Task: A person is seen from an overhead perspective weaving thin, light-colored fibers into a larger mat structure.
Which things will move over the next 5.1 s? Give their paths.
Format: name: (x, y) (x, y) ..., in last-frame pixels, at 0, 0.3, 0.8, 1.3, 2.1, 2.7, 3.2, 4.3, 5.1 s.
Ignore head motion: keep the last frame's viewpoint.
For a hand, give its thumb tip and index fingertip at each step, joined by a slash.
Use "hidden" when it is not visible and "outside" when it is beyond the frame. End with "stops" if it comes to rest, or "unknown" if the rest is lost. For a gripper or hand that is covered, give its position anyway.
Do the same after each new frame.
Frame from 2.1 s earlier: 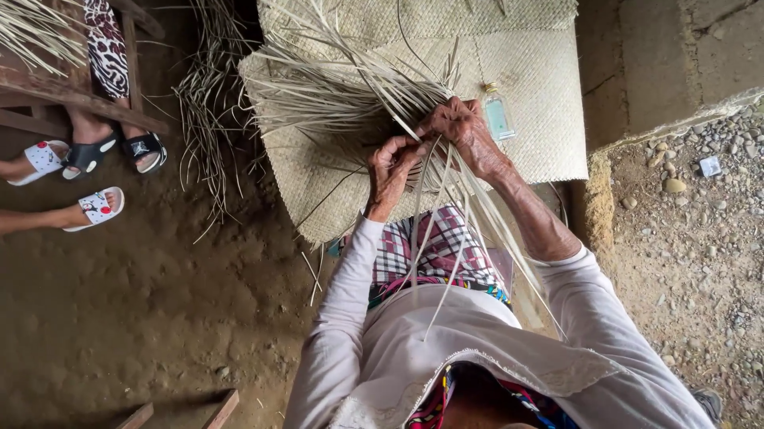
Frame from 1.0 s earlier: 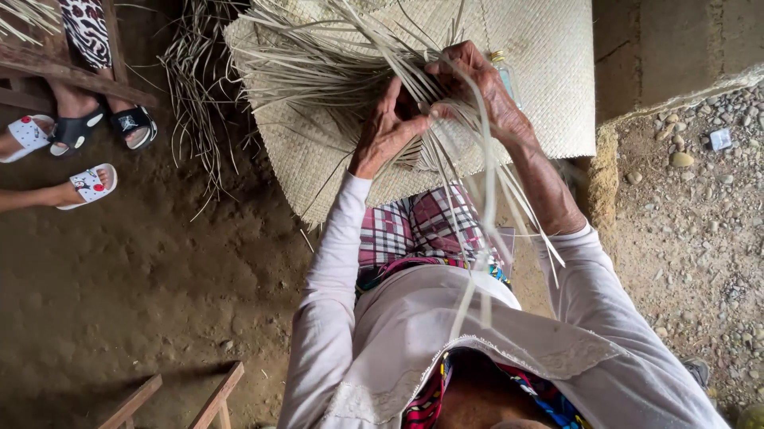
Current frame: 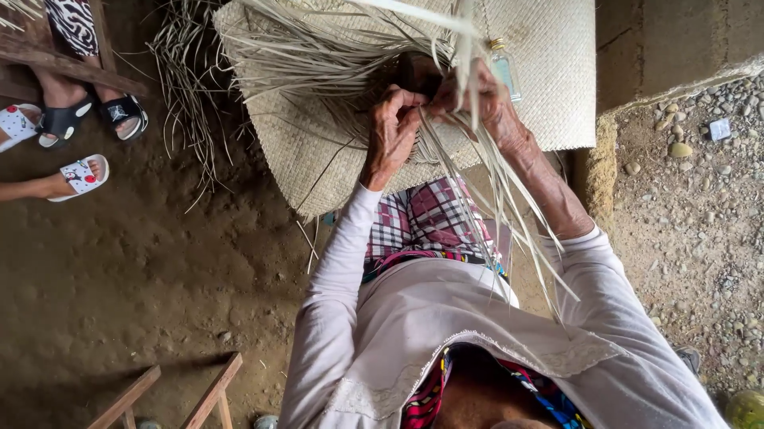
partly woven palm fiber piece: (415, 98) (420, 97) (420, 95) (421, 95) (423, 95) (423, 94) (426, 93) (436, 89) (438, 87)
left hand: (422, 103)/(420, 104) (423, 106)/(424, 96) (420, 104)/(426, 99) (431, 103)/(429, 99) (429, 98)/(433, 93) (437, 91)/(436, 91) (443, 92)/(438, 87) (456, 99)/(462, 78) (448, 82)/(456, 47)
right hand: (442, 109)/(445, 91) (450, 110)/(438, 112) (436, 102)/(439, 102) (443, 105)/(445, 107) (456, 101)/(446, 103) (460, 102)/(447, 98) (487, 81)/(454, 91) (474, 72)/(471, 64) (461, 78)/(449, 59)

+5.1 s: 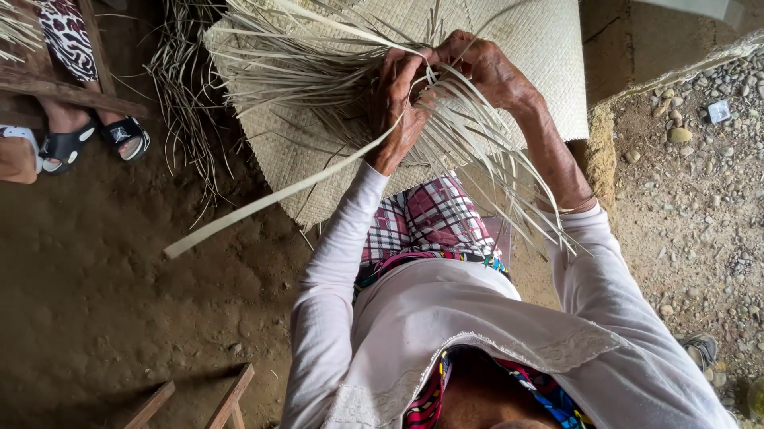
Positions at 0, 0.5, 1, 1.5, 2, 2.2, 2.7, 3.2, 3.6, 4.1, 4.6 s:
left hand: (426, 88)/(429, 53) (427, 89)/(424, 79) (429, 75)/(419, 68) (427, 74)/(414, 49) (447, 70)/(426, 62) (441, 67)/(428, 66) (415, 45)/(412, 44) (345, 32)/(272, 26) (470, 120)/(465, 105) (469, 122)/(464, 100) (474, 125)/(461, 92)
right hand: (436, 83)/(424, 66) (429, 79)/(433, 72) (449, 71)/(446, 33) (469, 102)/(437, 65) (454, 63)/(460, 62) (462, 83)/(455, 77) (513, 113)/(495, 132) (501, 142)/(480, 174) (467, 75)/(461, 76) (443, 68)/(442, 71) (449, 75)/(452, 83)

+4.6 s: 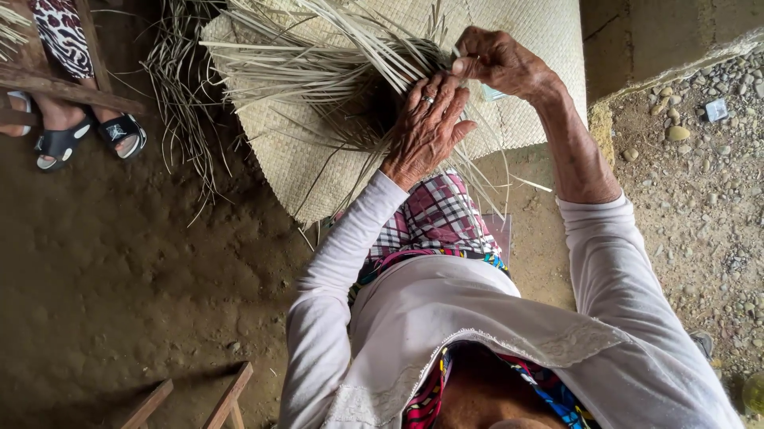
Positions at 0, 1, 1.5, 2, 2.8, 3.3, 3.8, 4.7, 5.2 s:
left hand: (478, 123)/(465, 89) (403, 103)/(393, 106) (403, 113)/(399, 99) (404, 112)/(401, 98) (404, 115)/(400, 104) (403, 116)/(400, 105) (406, 114)/(399, 97) (408, 106)/(403, 102) (409, 102)/(403, 99)
right hand: (453, 73)/(456, 80) (485, 118)/(479, 85) (430, 119)/(422, 88) (444, 71)/(444, 58) (411, 117)/(411, 102) (410, 117)/(409, 109) (407, 90)/(411, 82) (416, 98)/(421, 91) (418, 101)/(416, 98)

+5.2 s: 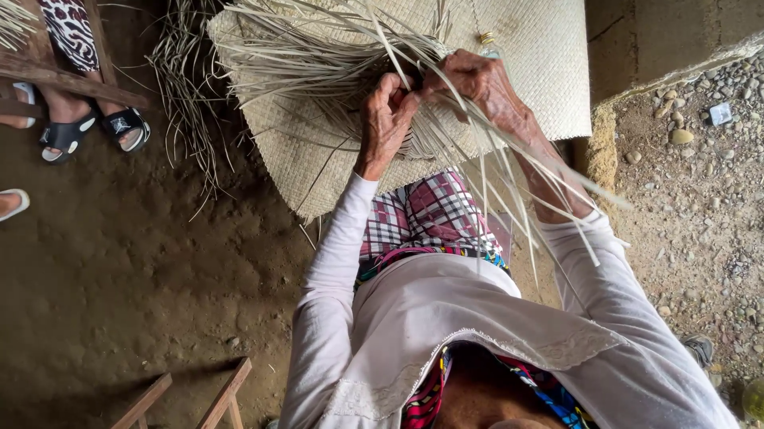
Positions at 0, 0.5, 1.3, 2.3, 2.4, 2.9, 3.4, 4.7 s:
left hand: (414, 93)/(409, 91) (414, 88)/(416, 87) (415, 87)/(419, 83) (432, 74)/(419, 26) (434, 76)/(405, 28) (421, 91)/(383, 60) (443, 84)/(415, 25) (416, 80)/(417, 81)
right hand: (424, 92)/(422, 89) (426, 100)/(428, 94) (435, 89)/(432, 89) (432, 71)/(426, 61) (435, 75)/(431, 63) (438, 83)/(421, 51) (447, 65)/(430, 60) (428, 79)/(427, 77)

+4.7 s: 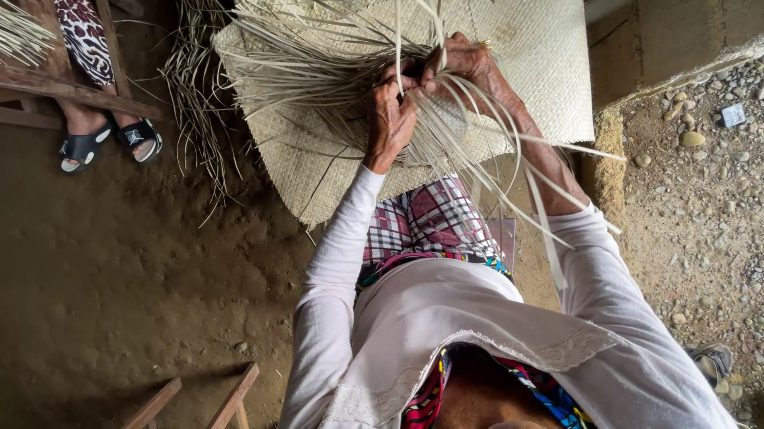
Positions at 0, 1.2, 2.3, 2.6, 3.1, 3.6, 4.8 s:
left hand: (416, 90)/(416, 91) (435, 93)/(405, 64) (450, 80)/(422, 68) (448, 74)/(430, 80) (450, 76)/(409, 59) (441, 82)/(430, 65) (438, 73)/(429, 54)
right hand: (425, 89)/(425, 87) (435, 73)/(440, 75) (444, 61)/(444, 69) (437, 63)/(438, 64) (450, 59)/(451, 68) (456, 72)/(455, 66) (453, 71)/(451, 83)

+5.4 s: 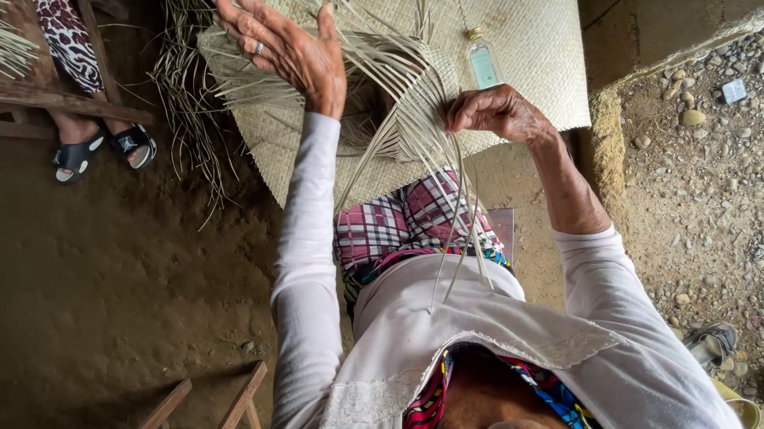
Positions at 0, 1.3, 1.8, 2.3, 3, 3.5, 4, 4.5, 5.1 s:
left hand: (333, 6)/outside (450, 92)/(446, 93) (459, 98)/(442, 95) (448, 92)/(432, 68) (392, 98)/(379, 88) (392, 99)/(385, 90) (394, 102)/(388, 90) (392, 101)/(388, 88) (383, 102)/(391, 92)
right hand: (464, 123)/(456, 128) (432, 47)/(445, 54) (430, 58)/(439, 65) (382, 126)/(380, 117) (447, 111)/(454, 56) (470, 109)/(448, 54) (434, 118)/(430, 60) (423, 39)/(422, 22) (390, 88)/(389, 84)

